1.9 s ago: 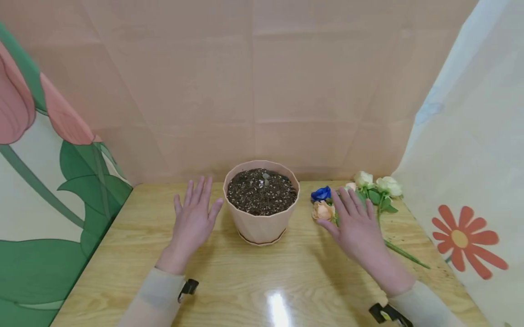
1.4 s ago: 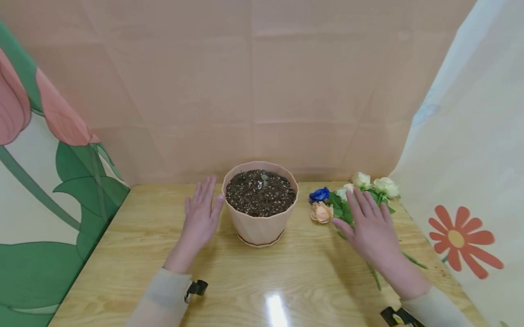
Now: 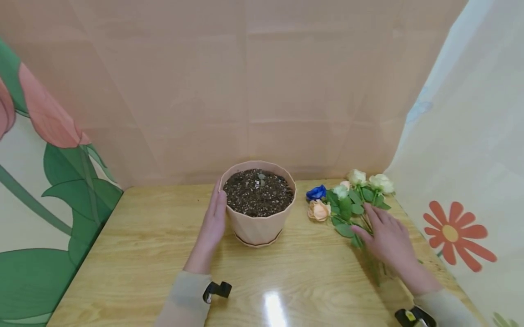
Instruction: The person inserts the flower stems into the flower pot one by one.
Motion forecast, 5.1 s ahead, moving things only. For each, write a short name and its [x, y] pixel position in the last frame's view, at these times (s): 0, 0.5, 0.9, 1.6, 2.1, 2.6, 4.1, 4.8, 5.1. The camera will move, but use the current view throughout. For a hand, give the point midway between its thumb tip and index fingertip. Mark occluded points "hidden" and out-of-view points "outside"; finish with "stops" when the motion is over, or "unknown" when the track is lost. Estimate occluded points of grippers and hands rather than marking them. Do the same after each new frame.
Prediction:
pale green rose: [340, 191] [340, 191] [340, 191] [340, 191] [340, 191] [341, 192] [341, 180] [352, 134] [344, 112]
right hand: [368, 214] [369, 220] [365, 227] [364, 229] [366, 234] [364, 238] [366, 226] [358, 192] [346, 180]

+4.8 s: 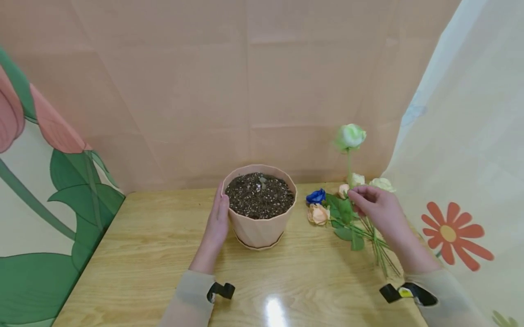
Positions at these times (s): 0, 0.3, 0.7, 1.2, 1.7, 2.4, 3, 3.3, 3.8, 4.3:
pale green rose: [350, 137] [342, 116] [344, 91] [313, 80] [287, 95] [266, 105] [259, 111] [257, 113] [254, 117] [252, 118]
right hand: [357, 193] [346, 181] [331, 164] [301, 156] [276, 159] [266, 163] [263, 168] [262, 169] [260, 172] [258, 173]

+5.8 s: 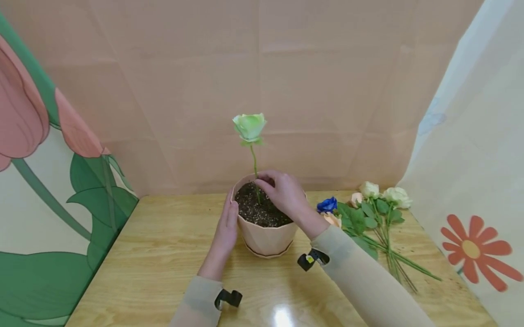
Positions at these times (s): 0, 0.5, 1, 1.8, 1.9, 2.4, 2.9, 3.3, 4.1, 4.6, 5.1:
right hand: [265, 180] [268, 177] [276, 176] [306, 177] [310, 177] [336, 184] [359, 194] [370, 207] [376, 229] [379, 236] [376, 238]

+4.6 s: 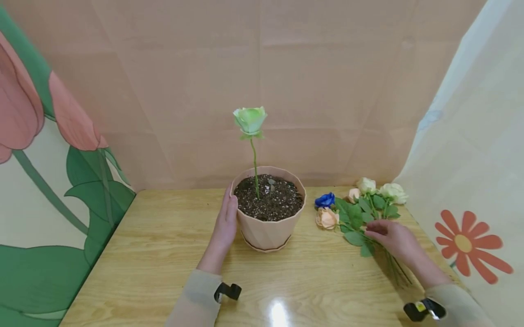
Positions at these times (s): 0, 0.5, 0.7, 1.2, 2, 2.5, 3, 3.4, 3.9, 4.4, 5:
blue rose: [325, 201] [325, 201] [325, 201] [325, 201] [325, 201] [324, 202] [329, 193] [332, 180] [343, 158] [348, 138] [350, 108]
right hand: [376, 231] [373, 233] [372, 233] [371, 233] [371, 233] [372, 233] [373, 226] [373, 215] [374, 199] [366, 190] [355, 172]

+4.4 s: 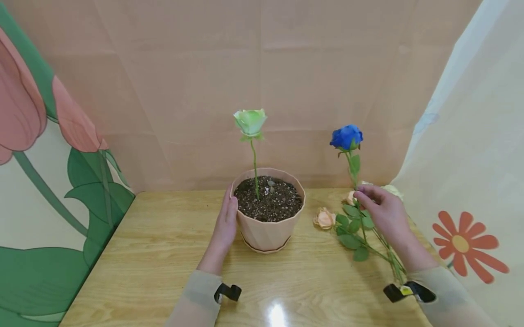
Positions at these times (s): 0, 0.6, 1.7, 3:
blue rose: [346, 138] [348, 108] [362, 68] [291, 89]
right hand: [365, 192] [353, 173] [329, 145] [279, 146]

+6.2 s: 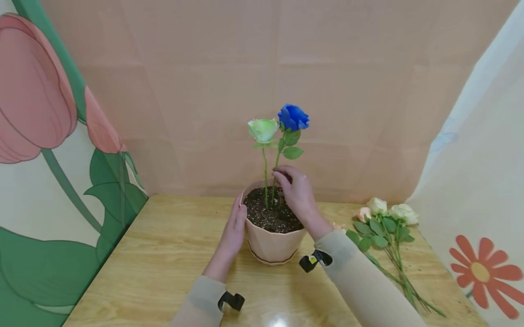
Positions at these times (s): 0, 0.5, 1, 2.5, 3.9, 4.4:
right hand: [283, 171] [286, 170] [292, 171] [361, 211] [380, 251] [376, 254]

